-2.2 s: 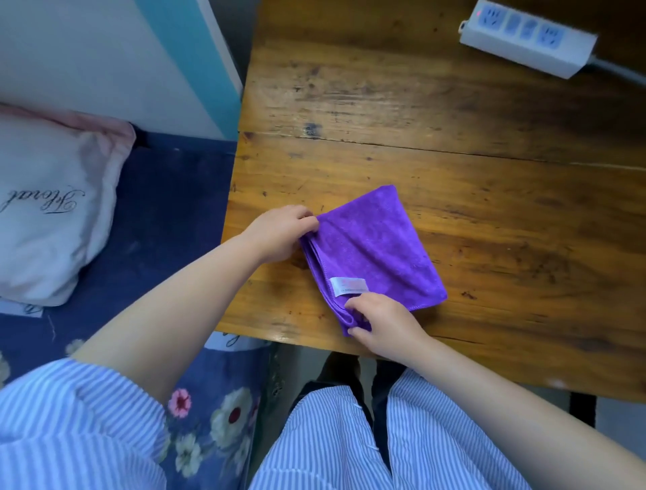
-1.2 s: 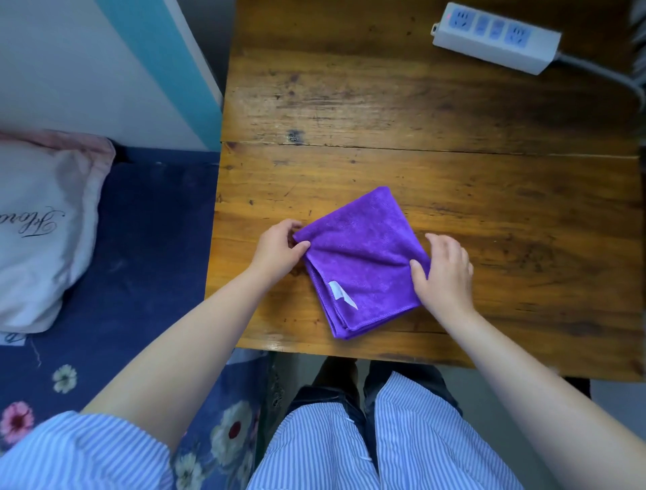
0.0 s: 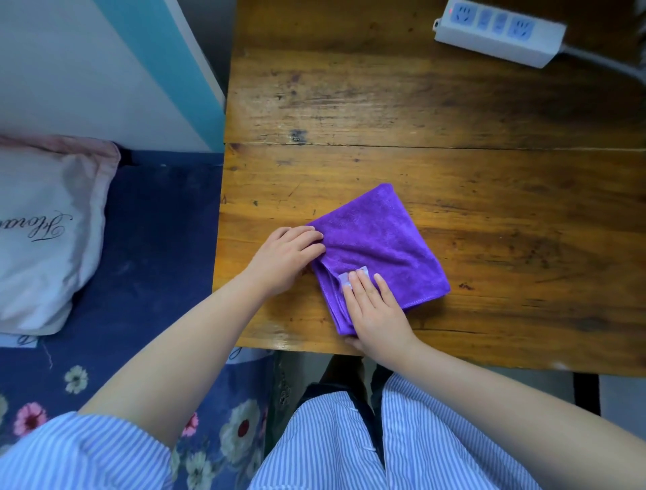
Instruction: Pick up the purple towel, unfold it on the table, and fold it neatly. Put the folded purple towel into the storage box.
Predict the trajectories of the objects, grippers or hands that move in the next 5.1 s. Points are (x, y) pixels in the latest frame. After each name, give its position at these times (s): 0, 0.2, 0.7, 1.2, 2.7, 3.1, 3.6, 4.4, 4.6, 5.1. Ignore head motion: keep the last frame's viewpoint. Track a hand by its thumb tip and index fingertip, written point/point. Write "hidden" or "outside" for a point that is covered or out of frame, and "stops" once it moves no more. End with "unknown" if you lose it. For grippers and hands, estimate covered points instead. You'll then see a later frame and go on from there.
purple towel: (378, 257) (379, 256) (371, 254) (368, 256) outside outside outside outside outside outside
left hand: (292, 284)/(315, 262) (292, 279)/(314, 257) (368, 322)/(352, 293) (353, 350)/(345, 287) outside outside outside outside outside outside
right hand: (363, 341)/(364, 295) (358, 301)/(354, 293) (447, 324)/(408, 280) (419, 279)/(406, 278) outside/(218, 477) outside outside outside outside outside

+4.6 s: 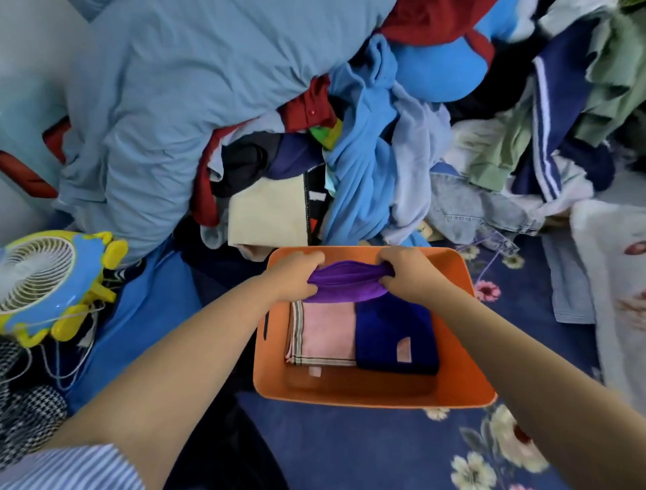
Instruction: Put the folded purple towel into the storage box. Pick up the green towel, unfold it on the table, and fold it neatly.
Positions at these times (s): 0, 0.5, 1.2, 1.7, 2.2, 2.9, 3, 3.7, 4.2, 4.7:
purple towel: (346, 282) (327, 304) (320, 325) (319, 322) (320, 320) (306, 323) (306, 323) (306, 323) (306, 323) hidden
left hand: (316, 284)/(318, 276) (308, 312)/(309, 313) (277, 312)/(281, 305) (265, 308)/(261, 267) (269, 309)/(262, 269) (265, 313)/(268, 298) (266, 332)/(266, 323) (407, 476)/(392, 435) unknown
right hand: (385, 277)/(381, 270) (350, 336)/(342, 333) (335, 301)/(340, 303) (341, 293)/(356, 295) (298, 343)/(300, 311) (310, 346)/(311, 314) (322, 344)/(322, 312) outside/(484, 413) unknown

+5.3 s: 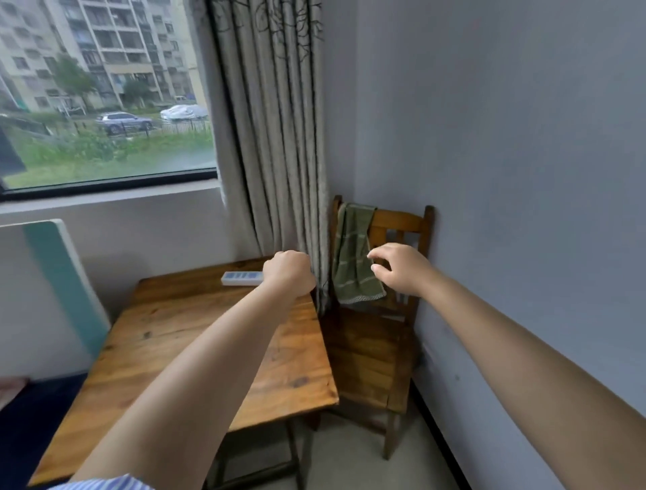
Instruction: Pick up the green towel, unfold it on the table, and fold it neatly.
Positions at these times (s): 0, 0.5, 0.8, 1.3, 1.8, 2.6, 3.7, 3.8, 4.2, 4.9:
green striped towel: (354, 256) (354, 256) (354, 256) (357, 249) (348, 219) (189, 335) (171, 363) (172, 362) (177, 358) (171, 332)
left hand: (304, 271)/(301, 273) (324, 205)/(322, 209) (332, 209)/(328, 214) (339, 211)/(339, 217) (320, 186)/(323, 191) (120, 318)/(114, 321) (92, 379)/(97, 386) (92, 378)/(97, 384) (92, 401)/(101, 399) (88, 341)/(95, 344)
right hand: (371, 264)/(365, 255) (375, 194)/(374, 191) (370, 202)/(370, 204) (372, 223)/(369, 216) (353, 175)/(352, 178) (195, 273)/(191, 276) (175, 332)/(172, 333) (179, 338)/(176, 343) (172, 345)/(179, 350) (199, 294)/(195, 293)

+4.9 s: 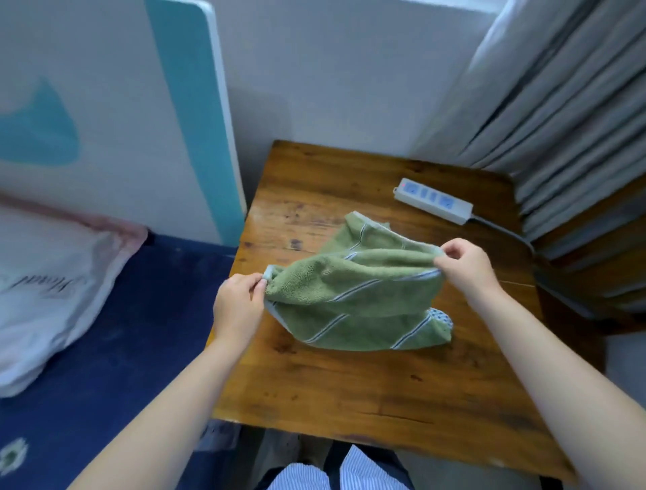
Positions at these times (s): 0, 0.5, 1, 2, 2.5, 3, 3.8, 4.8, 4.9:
green striped towel: (358, 288) (391, 260) (388, 137) (344, 307) (344, 304) (347, 307) (351, 299) (398, 167) (401, 194)
left hand: (257, 277)/(263, 278) (291, 167)/(292, 175) (253, 105)/(261, 118) (291, 250)/(288, 257) (288, 225)/(287, 221) (296, 236)/(296, 242) (304, 223)/(301, 220) (286, 41)/(282, 45) (284, 56)/(279, 54)
right hand: (431, 258)/(434, 260) (470, 173)/(463, 181) (525, 157)/(530, 162) (395, 257)/(394, 265) (394, 231)/(392, 229) (419, 259)/(413, 259) (419, 244)/(414, 247) (575, 97)/(553, 98) (561, 101)/(537, 100)

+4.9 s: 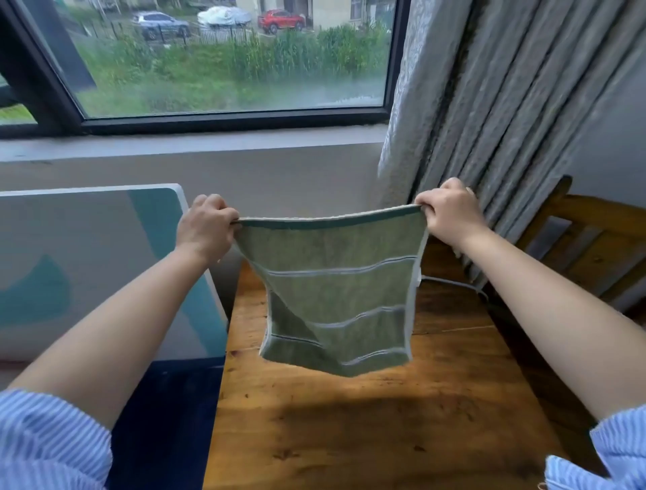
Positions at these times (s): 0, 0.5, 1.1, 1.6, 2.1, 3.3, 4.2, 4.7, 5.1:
green striped towel: (338, 291) (320, 271) (334, 417) (330, 397) (331, 397) (339, 397) (356, 373) (356, 386) (356, 387)
left hand: (235, 213)/(232, 209) (226, 270)/(228, 270) (253, 431)/(251, 431) (258, 359)/(257, 364) (256, 358)/(254, 356) (336, 345)/(326, 344) (309, 351)/(314, 347) (298, 399)/(305, 387) (348, 367)/(338, 354)
right hand: (425, 207)/(416, 204) (425, 250)/(421, 254) (413, 400)/(408, 406) (389, 340)/(380, 340) (386, 342)/(380, 333) (401, 362)/(413, 351) (396, 385)/(388, 388) (387, 440)/(374, 433) (360, 379)/(372, 355)

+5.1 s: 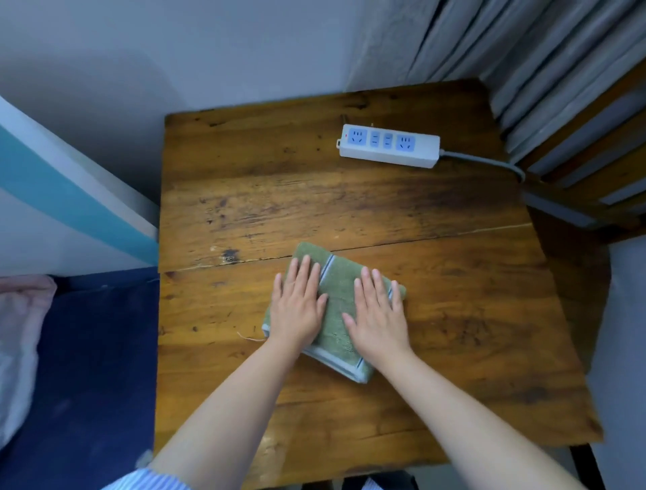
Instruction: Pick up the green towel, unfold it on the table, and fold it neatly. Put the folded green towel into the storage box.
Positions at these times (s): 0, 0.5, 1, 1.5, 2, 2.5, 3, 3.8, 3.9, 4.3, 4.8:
green striped towel: (338, 309) (334, 305) (326, 312) outside outside outside hidden outside outside outside outside
left hand: (328, 292)/(314, 268) (335, 333)/(323, 320) (392, 367)/(340, 333) outside outside unknown
right hand: (344, 306)/(361, 272) (420, 347)/(375, 311) (391, 323)/(376, 315) (292, 485)/(238, 452) outside unknown

